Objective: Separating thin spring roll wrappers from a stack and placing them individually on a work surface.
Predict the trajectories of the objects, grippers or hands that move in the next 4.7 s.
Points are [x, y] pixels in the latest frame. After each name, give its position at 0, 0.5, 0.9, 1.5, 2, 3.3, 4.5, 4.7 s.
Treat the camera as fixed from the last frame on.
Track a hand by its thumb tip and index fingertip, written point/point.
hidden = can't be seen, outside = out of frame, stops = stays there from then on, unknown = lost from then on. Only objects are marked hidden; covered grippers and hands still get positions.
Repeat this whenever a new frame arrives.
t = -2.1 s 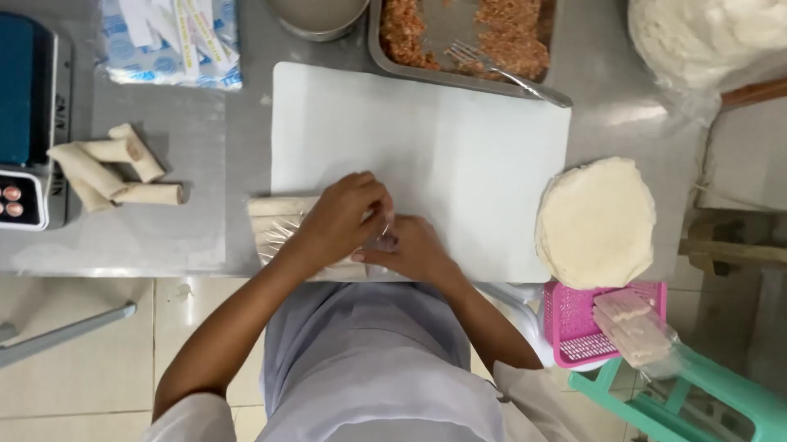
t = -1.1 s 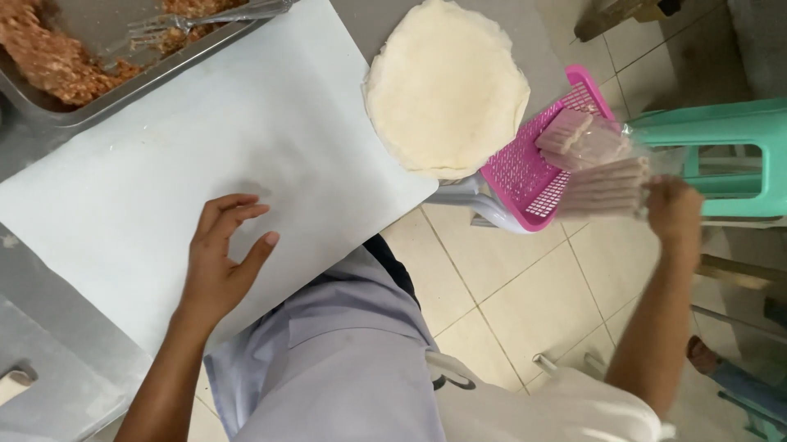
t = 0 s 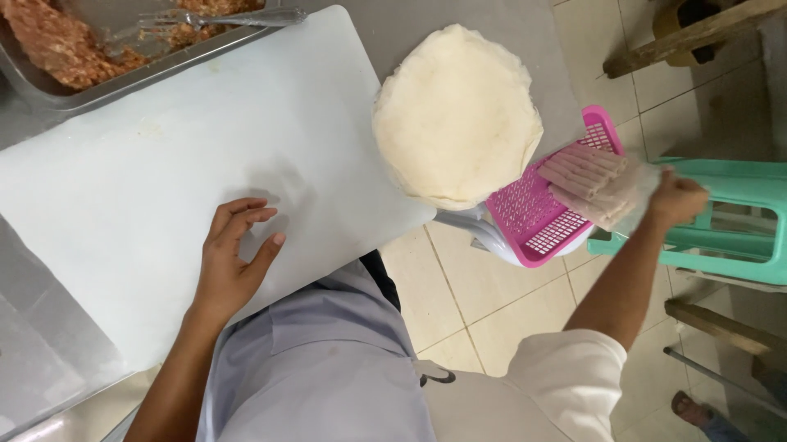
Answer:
clear bag of spring rolls: [588, 169] [504, 111] [352, 5] stops
clear bag of spring rolls: [598, 203] [598, 203] [598, 203] [593, 189] [604, 190] [521, 241] stops
pink plastic basket: [556, 193] [556, 193] [556, 193] [556, 193] [556, 193] [549, 194] [497, 236] [498, 232]
white round stool: [499, 238] [499, 238] [499, 238] [499, 238] [499, 238] [514, 248] [472, 290] [469, 288]
left hand: [279, 235]/[276, 212] [275, 241]/[271, 219] [254, 256]/[247, 234] [269, 241]/[264, 221] [271, 240]/[265, 221] [275, 242]/[270, 225] [285, 239]/[281, 223] [286, 238]/[282, 223]

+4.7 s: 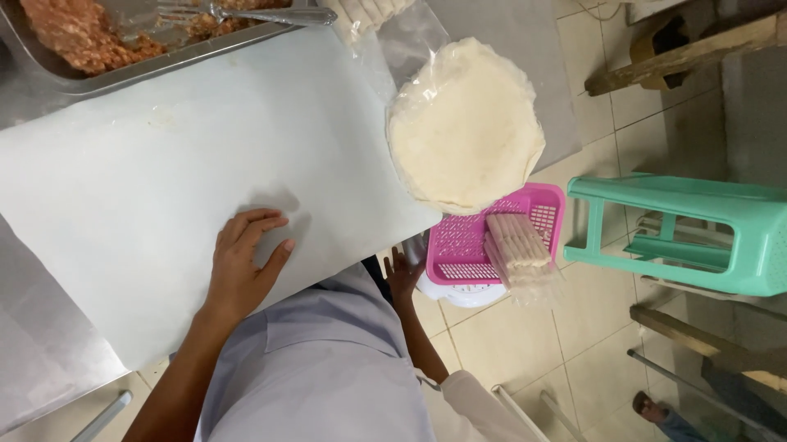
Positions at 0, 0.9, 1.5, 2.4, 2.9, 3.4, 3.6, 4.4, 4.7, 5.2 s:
clear bag of spring rolls: [519, 249] [519, 249] [519, 249] [527, 208] [521, 208] [529, 205] [528, 207] [524, 220] stops
pink plastic basket: [492, 236] [476, 243] [479, 237] [479, 237] [479, 237] [479, 237] [479, 237] [480, 248] stops
left hand: [290, 235]/[287, 220] [287, 238]/[286, 222] [287, 241]/[283, 224] [282, 241]/[279, 224] [285, 239]/[282, 223] [295, 249]/[294, 236] [417, 302]/[425, 287] [430, 282]/[440, 278] [419, 285]/[440, 280] [420, 286]/[433, 285]
right hand: [429, 254]/[407, 251] [481, 274]/[514, 264] [557, 264]/[555, 275] [551, 191]/[556, 197] [534, 194]/[554, 187] [532, 197]/[539, 202] [505, 204]/[528, 203] [535, 199]/[544, 199] [509, 223]/[542, 228] [487, 212]/[514, 225]

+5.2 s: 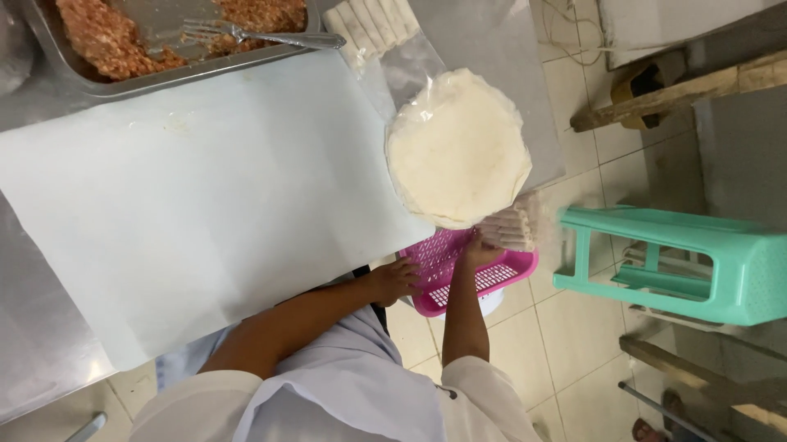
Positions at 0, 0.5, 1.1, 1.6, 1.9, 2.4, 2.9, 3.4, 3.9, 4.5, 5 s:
thin bunch of round wrappers: hidden hidden hidden hidden hidden [468, 127] [453, 119] [468, 125] [543, 81] [588, 44] [248, 233]
left hand: [408, 292]/[421, 292] [412, 287]/[426, 284] [295, 301]/[314, 271] [206, 266]/[216, 246] [264, 248]/[278, 230] [421, 171]/[427, 170] [422, 187]/[425, 174] [421, 182]/[430, 170] [414, 180]/[430, 172] [418, 198]/[406, 120] [146, 181]/[208, 207]
right hand: [476, 223]/[502, 237] [489, 213]/[536, 227] [407, 174]/[419, 154] [431, 170]/[433, 154] [419, 164]/[431, 167] [485, 143]/[485, 157] [410, 195]/[435, 137] [497, 130]/[489, 146] [608, 45]/[616, 62] [682, 67]/[670, 39] [330, 169]/[316, 164]

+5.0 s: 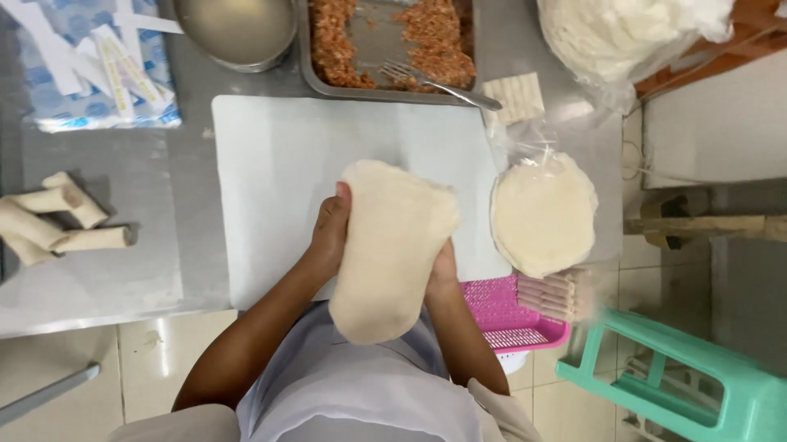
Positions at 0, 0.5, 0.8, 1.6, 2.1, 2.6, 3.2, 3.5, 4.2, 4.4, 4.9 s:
thin bunch of round wrappers: [389, 249] [343, 215] [311, 227] [301, 218] [323, 208] [336, 212] [326, 234] [326, 238] [330, 247] [328, 245] [332, 264]
small bunch of round wrappers: hidden hidden [371, 215] [566, 224] [556, 224] stops
left hand: [341, 187]/[364, 219] [338, 233]/[344, 217] [295, 212]/[320, 219] [236, 236]/[258, 225] [283, 238]/[282, 229] [289, 235]/[296, 238] [292, 225]/[302, 223] [250, 226]/[266, 224] [286, 228]/[293, 223] [302, 230]/[307, 229] [340, 231]/[344, 218]
right hand: [470, 219]/[453, 212] [360, 243]/[343, 242] [402, 210]/[377, 207] [605, 263]/[646, 257] [327, 244]/[333, 214] [344, 223]/[334, 226] [340, 229]/[341, 208] [364, 218]/[361, 224] [378, 246]/[381, 246] [346, 250]/[348, 220] [354, 232]/[367, 228]

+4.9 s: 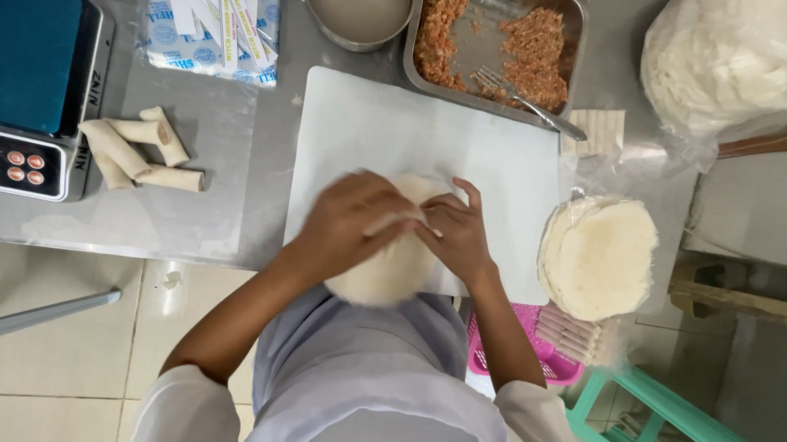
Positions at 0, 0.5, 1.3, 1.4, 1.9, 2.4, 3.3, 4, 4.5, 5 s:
thin bunch of round wrappers: [387, 249] [370, 254] [420, 208] [421, 212] [406, 219] [363, 186] [375, 198] [389, 187] stops
thin round wrapper: hidden hidden hidden hidden [447, 193] [450, 193] [596, 245] [593, 254] stops
left hand: [407, 219]/[416, 207] [392, 216]/[403, 206] [413, 220]/[411, 186] [416, 218]/[414, 200] [398, 211]/[400, 211] [332, 159]/[337, 173] [323, 198]/[335, 187] [369, 220]/[372, 215] [380, 247]/[361, 240] [361, 224]/[360, 238]
right hand: [411, 222]/[422, 221] [451, 225]/[421, 207] [441, 209]/[443, 216] [430, 213]/[430, 225] [432, 195]/[442, 197] [510, 157]/[496, 168] [645, 260]/[666, 248] [372, 236]/[375, 216] [379, 229]/[376, 232] [378, 234]/[380, 245]

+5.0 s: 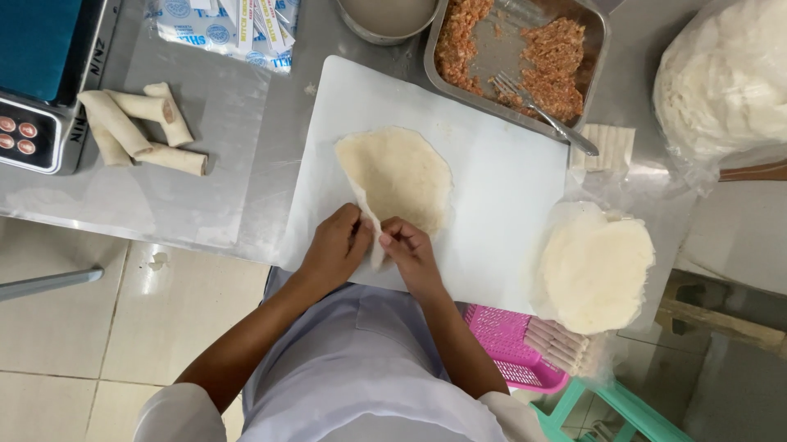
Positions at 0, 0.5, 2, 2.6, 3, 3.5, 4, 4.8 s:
thin bunch of round wrappers: [396, 187] [406, 195] [404, 250] [389, 265] [389, 216] [385, 219] [391, 218] [392, 210]
thin round wrapper: hidden hidden hidden [416, 272] [464, 224] [472, 238] [571, 260] [596, 269]
left hand: [367, 221]/[364, 234] [380, 227]/[368, 221] [391, 230]/[395, 224] [386, 233]/[382, 222] [362, 191]/[351, 202] [424, 234]/[420, 189] [404, 226]/[405, 194] [364, 229]/[371, 223]
right hand: [383, 232]/[383, 243] [383, 226]/[391, 219] [393, 224]/[404, 202] [396, 221]/[398, 213] [498, 204]/[491, 203] [524, 222]/[511, 218] [530, 289]/[572, 253] [368, 240]/[373, 224]

